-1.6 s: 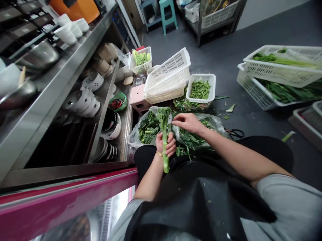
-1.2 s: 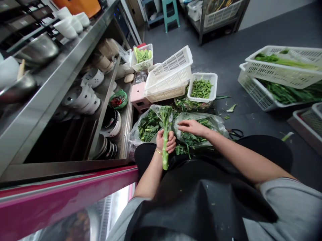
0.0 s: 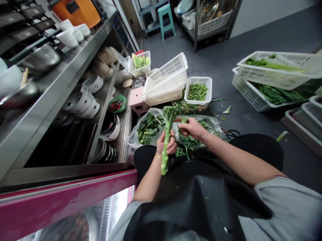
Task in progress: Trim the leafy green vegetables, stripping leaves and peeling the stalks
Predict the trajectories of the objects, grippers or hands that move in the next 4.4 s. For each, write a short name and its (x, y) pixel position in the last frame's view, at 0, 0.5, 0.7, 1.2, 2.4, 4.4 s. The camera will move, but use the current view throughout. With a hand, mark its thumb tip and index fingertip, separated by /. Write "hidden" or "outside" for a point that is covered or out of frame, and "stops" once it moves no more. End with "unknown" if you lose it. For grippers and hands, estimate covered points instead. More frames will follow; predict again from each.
thick green vegetable stalk: (167, 139) (168, 136) (172, 135) (173, 137) (174, 136) hidden
handful of small green shoots: hidden (168, 158) (179, 119) (177, 118) (179, 116) hidden
left hand: (164, 129)/(173, 134) (166, 123)/(170, 128) (166, 124)/(172, 125) (176, 130)/(170, 128) (176, 127)/(173, 124) (146, 128)/(145, 129)
right hand: (177, 125)/(179, 125) (172, 147)/(172, 145) (176, 126)/(176, 124) (172, 124)/(176, 124) (175, 120)/(178, 120) (202, 122)/(202, 122)

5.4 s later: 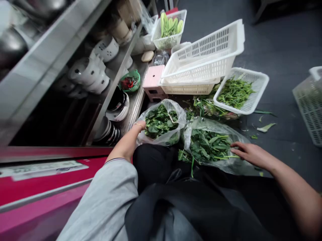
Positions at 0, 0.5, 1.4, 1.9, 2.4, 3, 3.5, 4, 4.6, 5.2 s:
thick green vegetable stalk: hidden (172, 114) (188, 138) (186, 145) (180, 146) (188, 160) (182, 158) (177, 161) (186, 162) (192, 155)
bunch of dark green leaves: hidden hidden (283, 193) (254, 132) (248, 148) (238, 139) (242, 129) (215, 153) hidden hidden
left hand: (151, 127)/(149, 125) (165, 133)/(162, 129) (195, 141)/(193, 146) (188, 148)/(189, 155) (187, 141)/(188, 148) (188, 151)/(194, 165) (181, 140)/(188, 154) (176, 143)/(181, 159) (186, 147)/(191, 160) (200, 160)/(192, 157)
right hand: (231, 150)/(229, 149) (217, 158)/(213, 154) (208, 160)/(203, 158) (202, 156)/(204, 158) (198, 162)/(199, 168) (208, 156)/(207, 155) (198, 164)/(200, 166) (213, 156)/(224, 160) (192, 163)/(201, 164) (198, 155)/(198, 155)

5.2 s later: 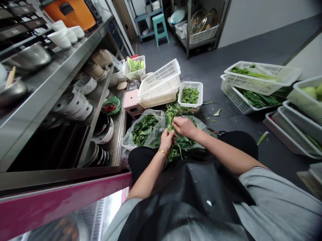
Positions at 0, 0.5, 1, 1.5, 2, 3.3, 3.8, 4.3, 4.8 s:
thick green vegetable stalk: (171, 129) (170, 128) (169, 136) (165, 140) (166, 134) (162, 126) (182, 120) outside hidden
handful of small green shoots: hidden hidden hidden (181, 126) (169, 114) (186, 88) hidden hidden hidden
left hand: (175, 129)/(172, 132) (174, 131)/(172, 132) (164, 127)/(171, 135) (160, 124)/(166, 128) (162, 121)/(168, 127) (163, 114)/(162, 117) (178, 110)/(179, 110) unknown
right hand: (173, 127)/(174, 128) (171, 123)/(173, 124) (171, 122)/(174, 124) (175, 132)/(175, 130) (166, 119)/(168, 121) (178, 95)/(180, 95) (179, 130)/(182, 131) outside (193, 117)/(192, 116)

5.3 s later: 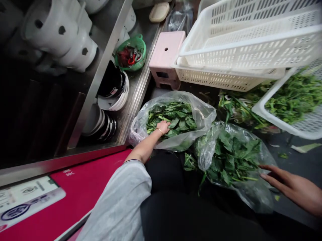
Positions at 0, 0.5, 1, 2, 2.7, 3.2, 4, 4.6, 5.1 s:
thick green vegetable stalk: hidden hidden hidden (159, 110) (262, 217) (233, 233) outside outside outside
left hand: (170, 129)/(170, 124) (155, 114)/(153, 117) (180, 115)/(179, 96) (153, 116)/(149, 113) outside/(241, 216) outside/(235, 234) unknown
right hand: (262, 175)/(257, 169) (263, 183)/(255, 176) (276, 195)/(266, 184) (265, 193)/(257, 182) unknown

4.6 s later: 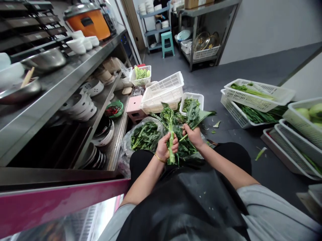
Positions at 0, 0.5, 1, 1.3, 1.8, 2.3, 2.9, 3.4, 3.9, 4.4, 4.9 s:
thick green vegetable stalk: (171, 135) (164, 135) (171, 136) (168, 135) (165, 134) (160, 134) (162, 139) (154, 137) (164, 138) (168, 137) (166, 134)
bunch of dark green leaves: (195, 117) (189, 118) (183, 117) (180, 116) (174, 115) (196, 128) (175, 123) (181, 134) hidden hidden hidden
left hand: (172, 132)/(175, 137) (163, 131)/(168, 138) (167, 129)/(169, 134) (164, 128)/(166, 133) (160, 127)/(165, 133) (158, 126)/(165, 131) (157, 127)/(162, 133) (158, 132)/(156, 132) (162, 129)/(167, 134) (169, 135)/(168, 137) (169, 138)/(166, 132)
right hand: (183, 125)/(181, 129) (180, 130)/(178, 136) unknown

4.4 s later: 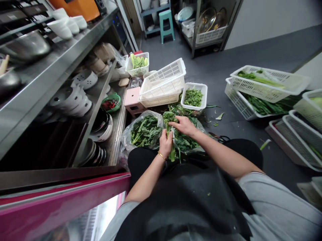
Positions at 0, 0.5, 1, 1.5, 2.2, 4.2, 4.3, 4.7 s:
handful of small green shoots: hidden hidden (176, 133) (175, 139) (175, 117) hidden hidden hidden
left hand: (171, 132)/(169, 134) (170, 135)/(167, 129) (171, 134)/(168, 128) (165, 131)/(169, 132) (168, 128)/(173, 133) (136, 130)/(135, 132) (138, 134)/(137, 133) (140, 139)/(138, 136)
right hand: (169, 123)/(176, 126) (171, 126)/(173, 127) (170, 135)/(174, 135) (173, 139)/(175, 136) (170, 120)/(172, 122) (197, 128)/(196, 126) (196, 129)/(196, 127) (194, 131)/(194, 131)

